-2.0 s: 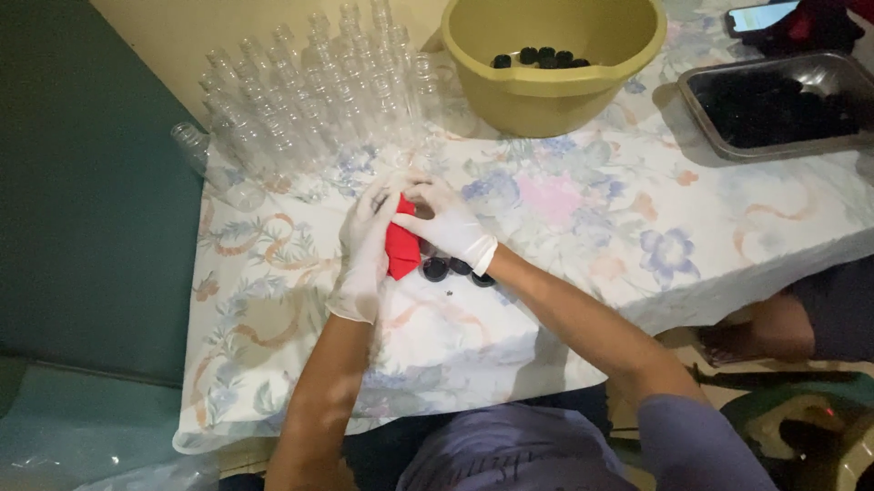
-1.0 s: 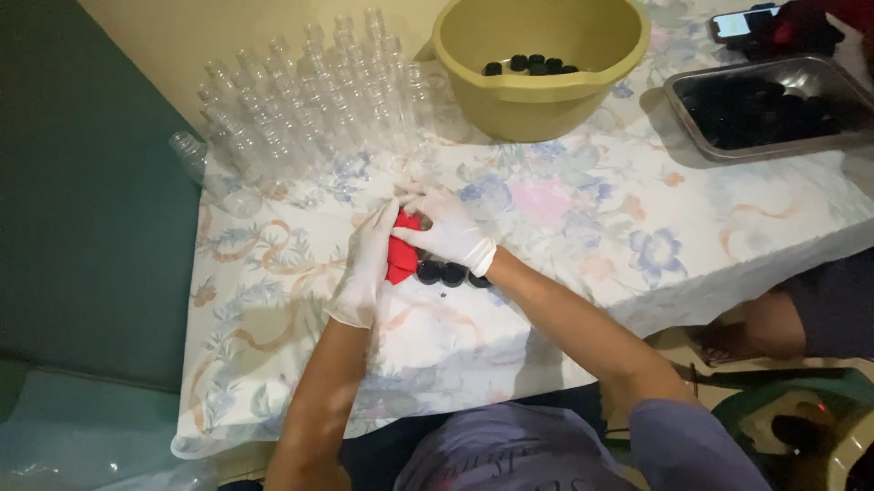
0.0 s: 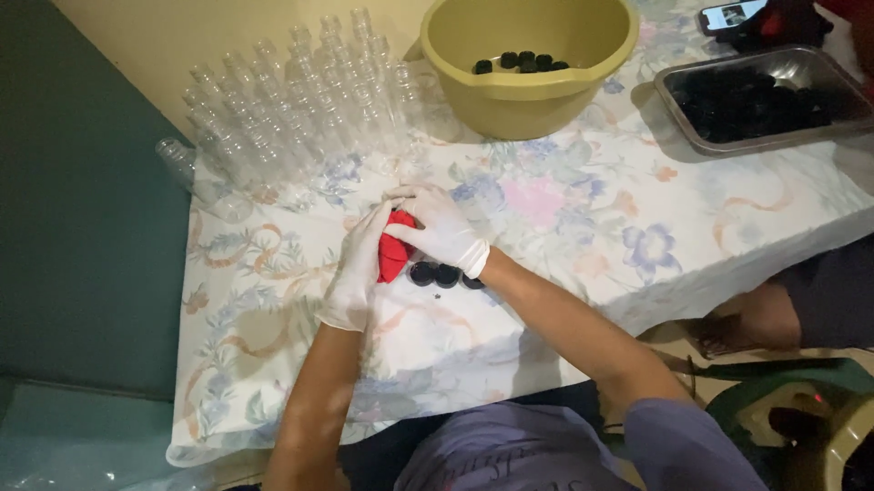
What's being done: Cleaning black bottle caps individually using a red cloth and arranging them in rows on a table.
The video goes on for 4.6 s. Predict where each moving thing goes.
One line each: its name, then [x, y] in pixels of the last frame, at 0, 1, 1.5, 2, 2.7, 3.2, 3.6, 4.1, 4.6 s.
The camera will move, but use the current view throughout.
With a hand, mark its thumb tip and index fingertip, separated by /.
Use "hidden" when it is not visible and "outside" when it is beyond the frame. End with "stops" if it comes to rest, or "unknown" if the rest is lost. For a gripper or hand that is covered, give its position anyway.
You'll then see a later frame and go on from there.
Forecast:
red cloth: [395, 247] [401, 241] [401, 244] [402, 240] [411, 222] [405, 232] [412, 229] [411, 214] [408, 212]
black bottle cap: hidden [396, 206] [390, 205] [393, 206] [404, 187] [389, 205] [386, 222] [404, 189] [391, 204]
left hand: [392, 204]/[398, 197] [394, 205]/[398, 191] [393, 204]/[395, 189] [401, 207]/[400, 189] [387, 214]/[387, 185] [384, 205]/[387, 193] [411, 221]/[402, 196] [389, 220]/[385, 185] [378, 208]/[383, 194]
right hand: [381, 232]/[394, 223] [388, 221]/[393, 211] [385, 225]/[385, 208] [400, 215]/[395, 203] [401, 205]/[407, 191] [397, 217]/[395, 212] [401, 212]/[403, 209] [404, 203]/[413, 193] [390, 213]/[393, 205]

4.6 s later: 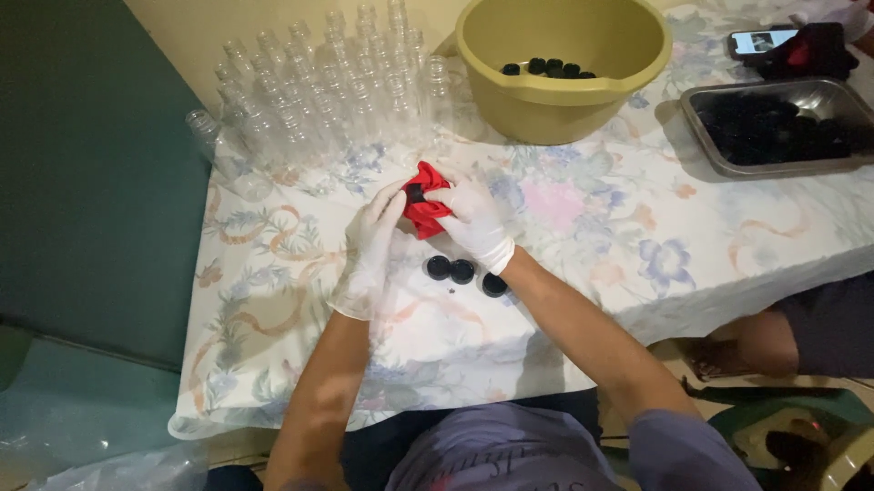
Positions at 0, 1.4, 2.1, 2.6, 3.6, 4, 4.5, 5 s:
left hand: [401, 196]/[406, 183] [406, 193]/[413, 185] [433, 214]/[426, 186] [409, 195]/[411, 189] [409, 194]/[410, 188] [425, 201]/[428, 186] [432, 222]/[427, 190] [413, 195]/[416, 188]

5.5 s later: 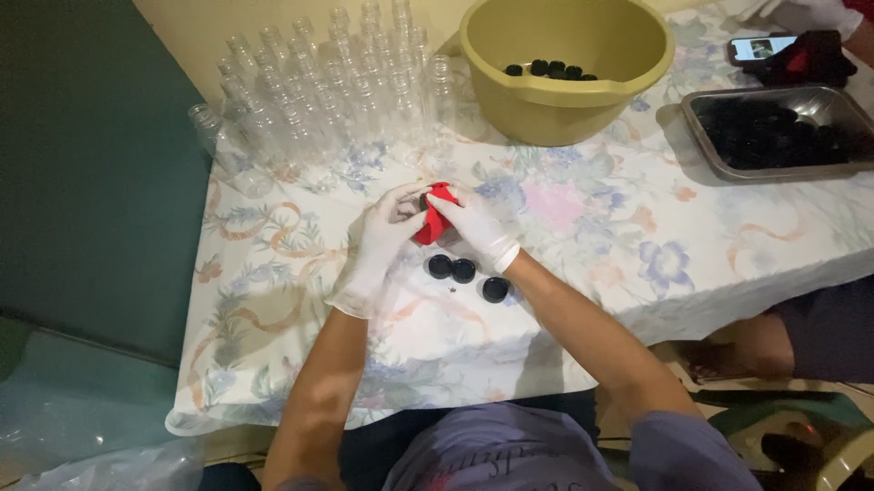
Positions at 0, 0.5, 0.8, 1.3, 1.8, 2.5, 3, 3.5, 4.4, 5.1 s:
red cloth: [436, 215] [430, 217] [430, 218] [425, 229] [426, 224] [422, 229] [429, 220] [435, 220] [436, 216] [442, 213]
left hand: [431, 214]/[421, 183] [412, 195]/[420, 183] [418, 204]/[413, 182] [415, 193]/[412, 196] [418, 198]/[422, 199] [412, 199]/[415, 200] [415, 200]/[419, 191] [431, 221]/[422, 186] [433, 212]/[428, 184] [419, 197]/[418, 188]
right hand: [416, 198]/[413, 198] [415, 210]/[420, 201] [412, 219]/[416, 204] [410, 236]/[414, 221] [411, 227]/[417, 215] [401, 233]/[413, 217] [413, 208]/[418, 206] [418, 204]/[422, 212] [422, 197]/[422, 201] [425, 194]/[424, 177]

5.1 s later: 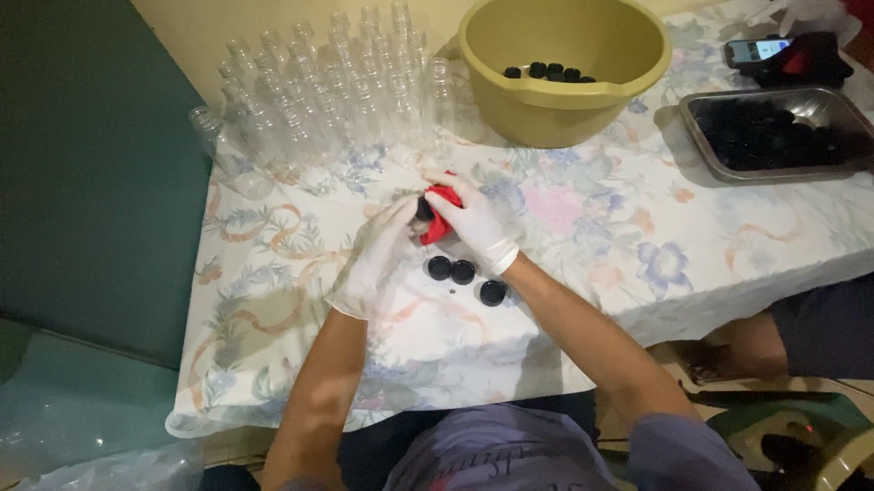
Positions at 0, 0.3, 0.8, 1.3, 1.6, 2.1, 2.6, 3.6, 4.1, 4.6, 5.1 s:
black bottle cap: [423, 209] [421, 216] [422, 212] [418, 198] [413, 198] [428, 219] hidden hidden hidden hidden [413, 229]
left hand: [419, 199]/[418, 189] [424, 205]/[427, 203] [422, 198]/[417, 198] [413, 197]/[416, 187] [407, 193]/[412, 186] [446, 223]/[438, 201] [438, 207]/[443, 197] [446, 212]/[448, 204] [450, 220]/[445, 218] [453, 227]/[448, 234] [442, 211]/[445, 208]
right hand: [425, 196]/[424, 179] [416, 219]/[414, 201] [420, 215]/[413, 197] [426, 190]/[422, 175] [437, 178]/[434, 166] [442, 181]/[466, 138] [427, 201]/[460, 141] [441, 189]/[445, 152] [438, 188]/[448, 152] [438, 186]/[447, 157] [440, 184]/[452, 146]

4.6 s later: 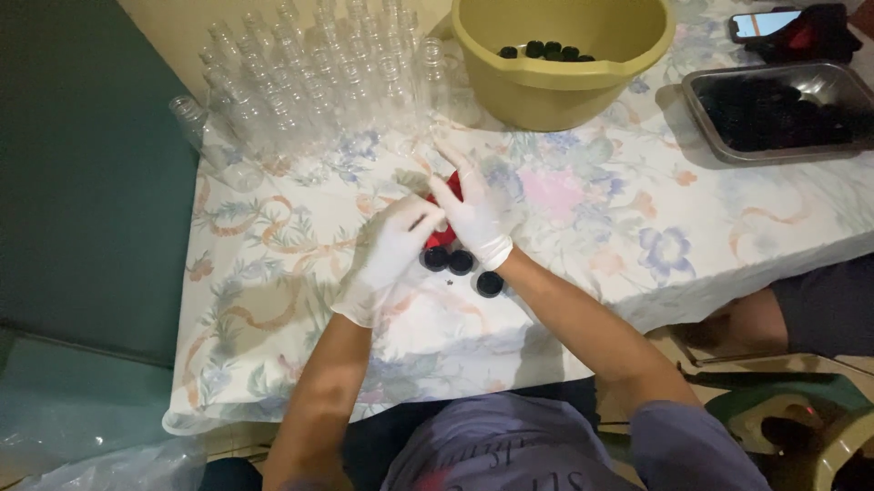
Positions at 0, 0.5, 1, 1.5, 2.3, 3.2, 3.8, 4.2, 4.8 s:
left hand: [447, 218]/[442, 225] [435, 201]/[438, 199] [434, 200]/[434, 201] [444, 206]/[449, 205] [402, 180]/[398, 172] [409, 186]/[412, 175] [428, 201]/[431, 207] [405, 178]/[422, 171] [413, 186]/[415, 189]
right hand: [430, 176]/[439, 144] [433, 173]/[444, 133] [428, 183]/[438, 143] [465, 146]/[436, 131] [469, 150]/[403, 179] [465, 153]/[402, 183] [447, 174]/[428, 218] [441, 170]/[391, 192] [448, 169]/[395, 184]

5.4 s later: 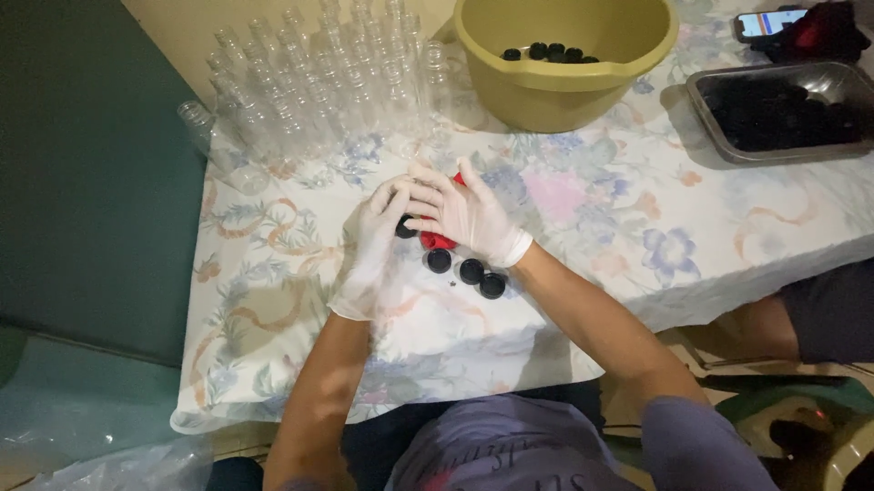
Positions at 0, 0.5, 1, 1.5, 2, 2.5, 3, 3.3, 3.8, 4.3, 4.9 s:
red cloth: [440, 235] [440, 235] [440, 235] [437, 214] [415, 195] [426, 197] [414, 207] [418, 204] [416, 197] [412, 213] [413, 215]
black bottle cap: [406, 226] [406, 226] [406, 226] [399, 220] [397, 194] [419, 207] [408, 202] [420, 215] [404, 188] [407, 191] [414, 205]
left hand: [401, 186]/[408, 182] [405, 195]/[409, 190] [369, 181]/[373, 167] [424, 225]/[419, 203] [389, 183]/[405, 175] [420, 199]/[416, 186] [430, 217]/[409, 172] [435, 223]/[416, 174] [408, 189]/[399, 163] [400, 183]/[405, 180] [414, 193]/[415, 189]
right hand: [465, 158]/[411, 171] [444, 177]/[407, 184] [456, 156]/[454, 144] [440, 207]/[432, 195] [428, 183]/[432, 166] [429, 185]/[419, 176] [413, 198]/[413, 184] [415, 196]/[418, 178] [414, 183]/[412, 167] [412, 191]/[414, 176] [411, 206]/[408, 161]

